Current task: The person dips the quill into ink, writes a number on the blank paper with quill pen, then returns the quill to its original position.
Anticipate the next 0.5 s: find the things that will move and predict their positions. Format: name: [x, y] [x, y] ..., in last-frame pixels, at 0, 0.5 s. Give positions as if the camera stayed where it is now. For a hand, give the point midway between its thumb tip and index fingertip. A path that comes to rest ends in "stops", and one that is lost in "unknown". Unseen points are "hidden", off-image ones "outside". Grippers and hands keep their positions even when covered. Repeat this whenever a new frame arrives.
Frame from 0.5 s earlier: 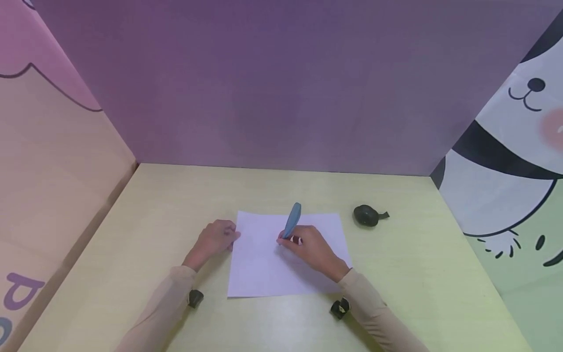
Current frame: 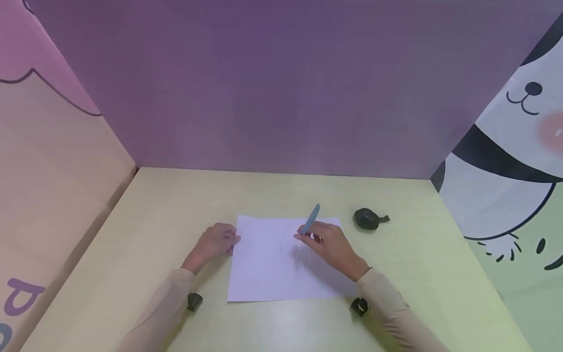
blue quill pen: [311, 218] [315, 250]
right hand: [289, 235] [305, 232]

